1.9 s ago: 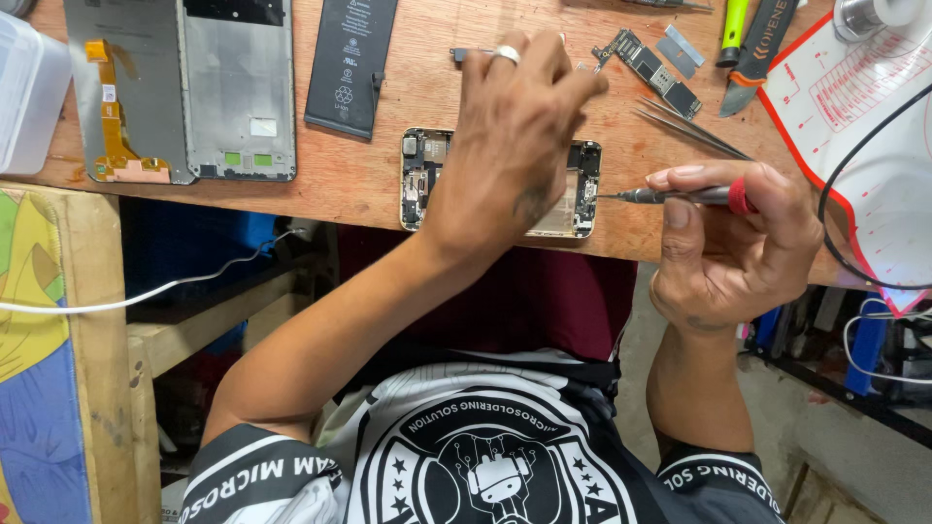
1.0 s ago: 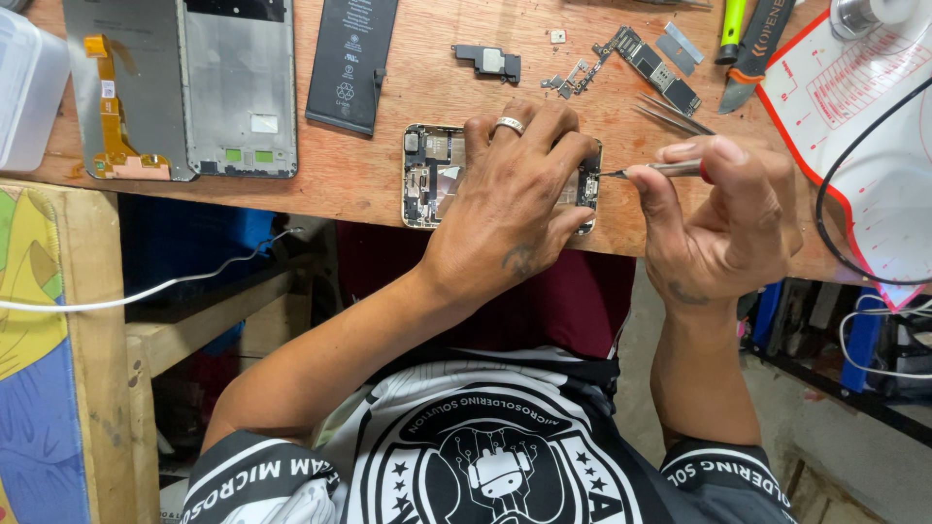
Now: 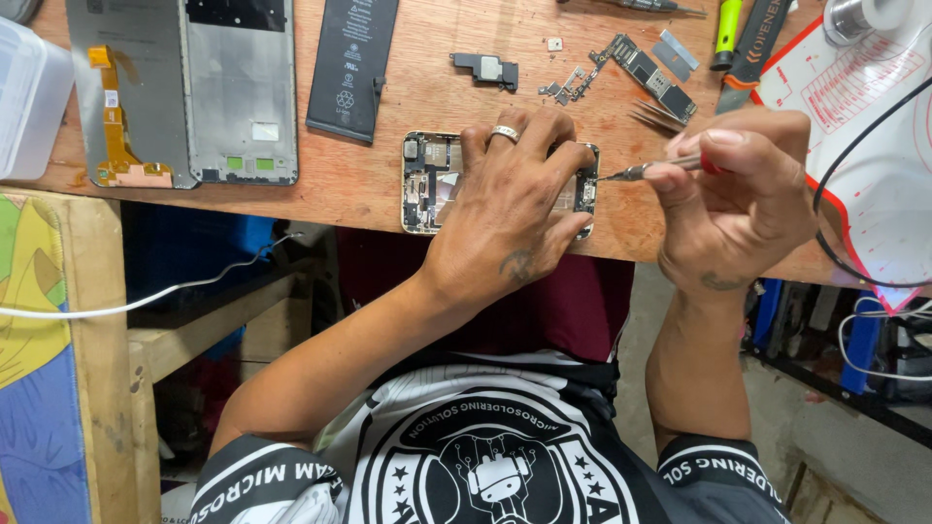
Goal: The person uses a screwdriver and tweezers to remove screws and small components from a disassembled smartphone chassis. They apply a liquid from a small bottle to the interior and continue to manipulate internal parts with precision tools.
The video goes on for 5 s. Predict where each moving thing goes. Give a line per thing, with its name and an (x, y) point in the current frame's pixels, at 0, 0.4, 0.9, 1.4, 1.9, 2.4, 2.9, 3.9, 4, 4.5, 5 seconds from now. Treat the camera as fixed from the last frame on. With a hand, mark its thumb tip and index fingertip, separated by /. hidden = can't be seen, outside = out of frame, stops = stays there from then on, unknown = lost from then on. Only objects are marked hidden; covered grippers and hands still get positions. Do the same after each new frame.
silver precision screwdriver with red cap: (664, 167) (672, 159) (685, 160) (754, 150) (726, 189) (677, 202) (652, 207) (654, 202) (658, 193) (668, 185) (673, 177)
left hand: (576, 226)/(582, 162) (578, 226)/(585, 159) (582, 212)/(585, 161) (571, 101)/(576, 116) (594, 243)/(597, 159) (581, 251)/(589, 162) stops
right hand: (660, 173)/(715, 130) (665, 166)/(725, 123) (680, 159)/(758, 127) (743, 154)/(865, 130) (723, 192)/(818, 169) (669, 204)/(740, 179) (622, 207)/(698, 188) (653, 214)/(702, 171) (668, 197)/(702, 160) (645, 206)/(728, 150) (647, 185)/(735, 136)

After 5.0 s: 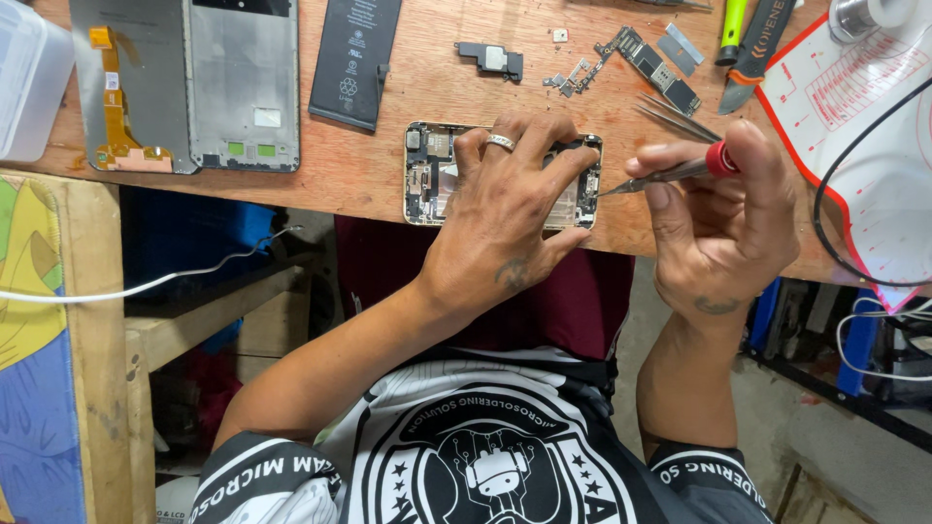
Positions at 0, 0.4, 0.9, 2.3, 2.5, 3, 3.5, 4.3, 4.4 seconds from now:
silver precision screwdriver with red cap: (673, 173) (713, 164) (711, 191) (715, 189) (721, 187) (725, 185) (679, 209) (660, 213) (660, 209)
left hand: (581, 246)/(589, 157) (589, 212)/(597, 174) (555, 206)/(598, 175) (576, 192)/(588, 173) (568, 140)/(568, 103) (557, 113)/(562, 108) (571, 241)/(598, 151) (569, 238)/(594, 143) (571, 237)/(593, 142)
right hand: (646, 182)/(735, 132) (694, 174)/(803, 139) (692, 198)/(800, 165) (696, 194)/(802, 167) (703, 192)/(812, 159) (707, 191)/(817, 167) (653, 213)/(742, 186) (625, 223)/(711, 194) (630, 212)/(710, 183)

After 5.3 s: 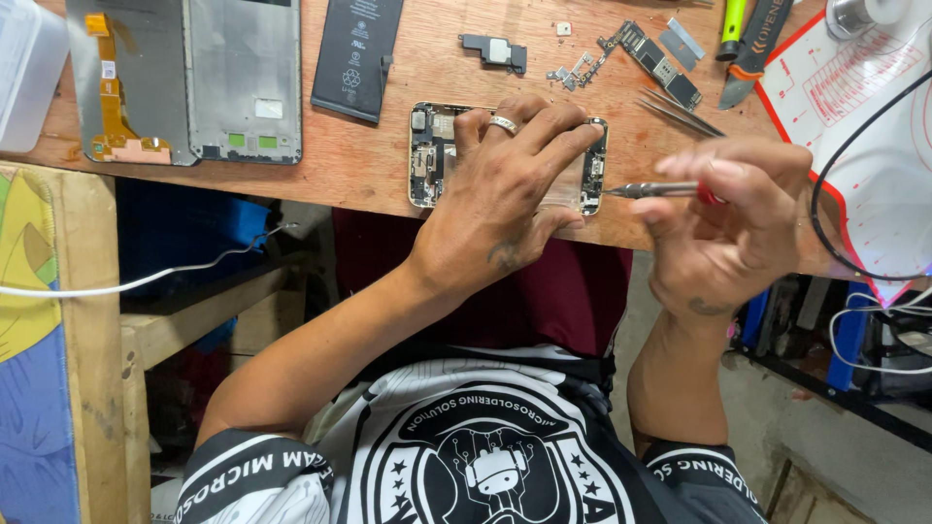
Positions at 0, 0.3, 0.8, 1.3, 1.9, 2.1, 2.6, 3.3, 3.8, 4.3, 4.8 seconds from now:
silver precision screwdriver with red cap: (664, 189) (666, 186) (678, 182) (709, 182) (705, 184) (702, 185) (704, 183) (685, 179) (704, 183) (705, 181) (684, 182)
left hand: (577, 220)/(596, 126) (574, 222)/(597, 130) (586, 227)/(597, 131) (599, 224)/(593, 190) (597, 213)/(587, 190) (592, 202)/(583, 190) (592, 192)/(597, 177) (568, 183)/(592, 164) (593, 190)/(598, 176) (590, 180)/(592, 170) (578, 186)/(606, 153)
right hand: (651, 205)/(720, 158) (675, 188)/(721, 156) (674, 184)/(745, 154) (715, 186)/(785, 166) (710, 187)/(784, 167) (707, 185)/(783, 166) (711, 182)/(788, 162) (690, 179)/(757, 164) (707, 183)/(779, 167) (710, 178)/(779, 166) (693, 182)/(763, 165)

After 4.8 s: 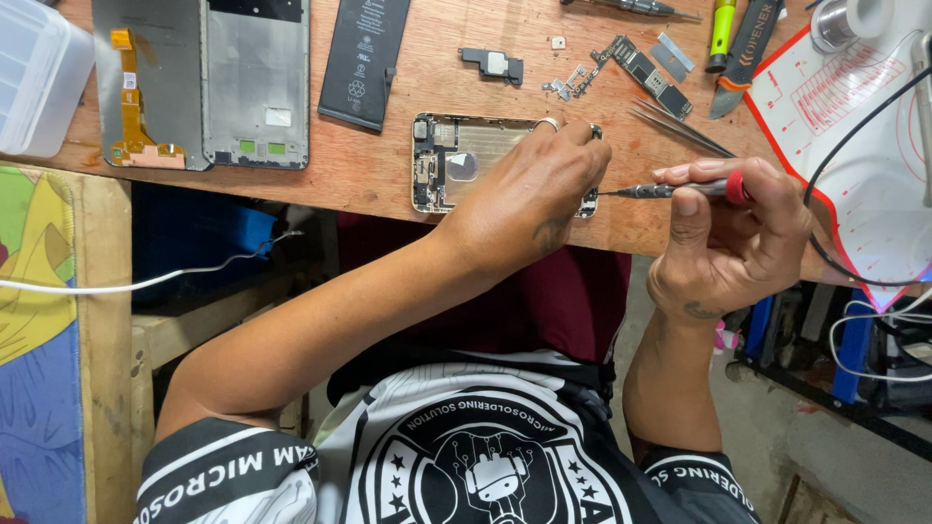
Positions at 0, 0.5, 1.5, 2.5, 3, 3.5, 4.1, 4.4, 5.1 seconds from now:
silver precision screwdriver with red cap: (676, 191) (678, 184) (686, 161) (709, 185) (713, 186) (714, 185) (715, 185) (712, 185) (742, 188)
left hand: (576, 195)/(601, 164) (571, 199)/(588, 182) (575, 203)/(596, 182) (587, 201)/(599, 178) (591, 190)/(595, 185) (590, 197)/(595, 185) (593, 196)/(593, 181) (586, 89)/(596, 73) (552, 122)/(570, 121)
right hand: (684, 190)/(749, 173) (691, 183)/(754, 159) (689, 147)/(747, 100) (706, 170)/(778, 155) (712, 173)/(789, 160) (710, 173)/(786, 160) (716, 173)/(795, 158) (713, 175)/(794, 157) (732, 181)/(849, 164)

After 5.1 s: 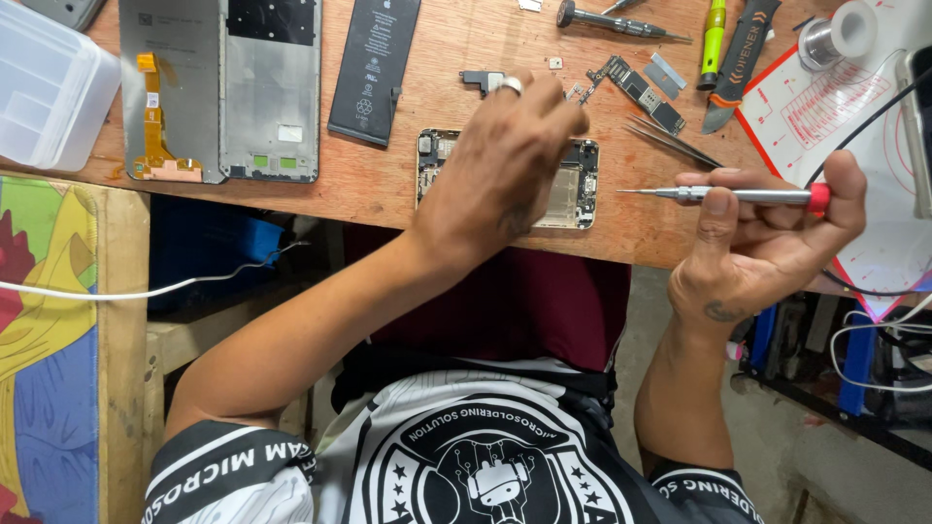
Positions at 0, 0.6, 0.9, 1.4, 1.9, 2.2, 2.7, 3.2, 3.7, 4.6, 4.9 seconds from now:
silver precision screwdriver with red cap: (728, 195) (655, 203) (649, 203) (621, 201) (625, 208) (623, 210) (632, 203) (639, 196) (684, 193) (678, 197) (646, 218)
left hand: (545, 136)/(562, 135) (567, 242)/(568, 196) (572, 241)/(569, 198) (566, 236)/(573, 193) (565, 237)/(565, 194) (568, 236)/(568, 202) (563, 210)/(570, 201) (570, 212)/(568, 215) (576, 204)/(567, 198) (550, 112)/(568, 103) (553, 215)/(586, 192)
right hand: (717, 188)/(828, 170) (625, 207)/(704, 176) (619, 207)/(694, 175) (610, 205)/(640, 172) (622, 217)/(662, 176) (620, 219)/(658, 179) (631, 211)/(675, 171) (628, 202)/(680, 172) (685, 192)/(764, 169) (680, 193)/(753, 170) (640, 220)/(696, 192)

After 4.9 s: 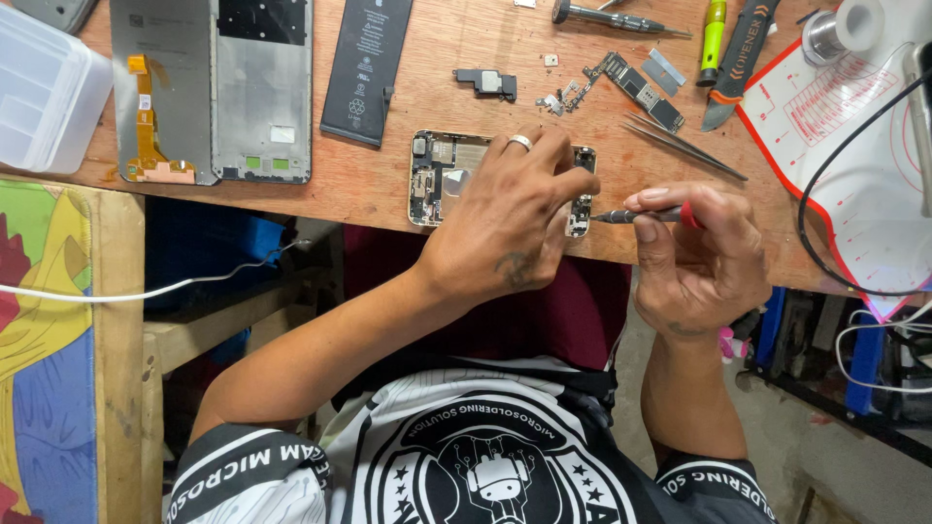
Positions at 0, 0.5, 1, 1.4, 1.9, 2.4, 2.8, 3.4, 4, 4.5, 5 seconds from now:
silver precision screwdriver with red cap: (647, 215) (632, 222) (618, 230) (619, 228) (619, 229) (625, 218) (624, 210) (664, 202) (674, 199) (661, 197) (655, 198)
left hand: (553, 213)/(586, 189) (547, 231)/(579, 195) (550, 231)/(580, 195) (547, 233)/(580, 192) (553, 232)/(583, 194) (550, 233)/(580, 195) (554, 232)/(584, 197) (561, 226)/(562, 212) (576, 226)/(567, 213) (573, 229)/(568, 214) (567, 239)/(569, 212)
right hand: (641, 217)/(698, 189) (626, 225)/(681, 197) (599, 232)/(642, 212) (615, 233)/(636, 210) (613, 240)/(650, 209) (647, 228)/(652, 190) (602, 237)/(661, 178) (656, 204)/(734, 167) (666, 198)/(747, 165) (653, 202)/(721, 169) (646, 204)/(715, 171)

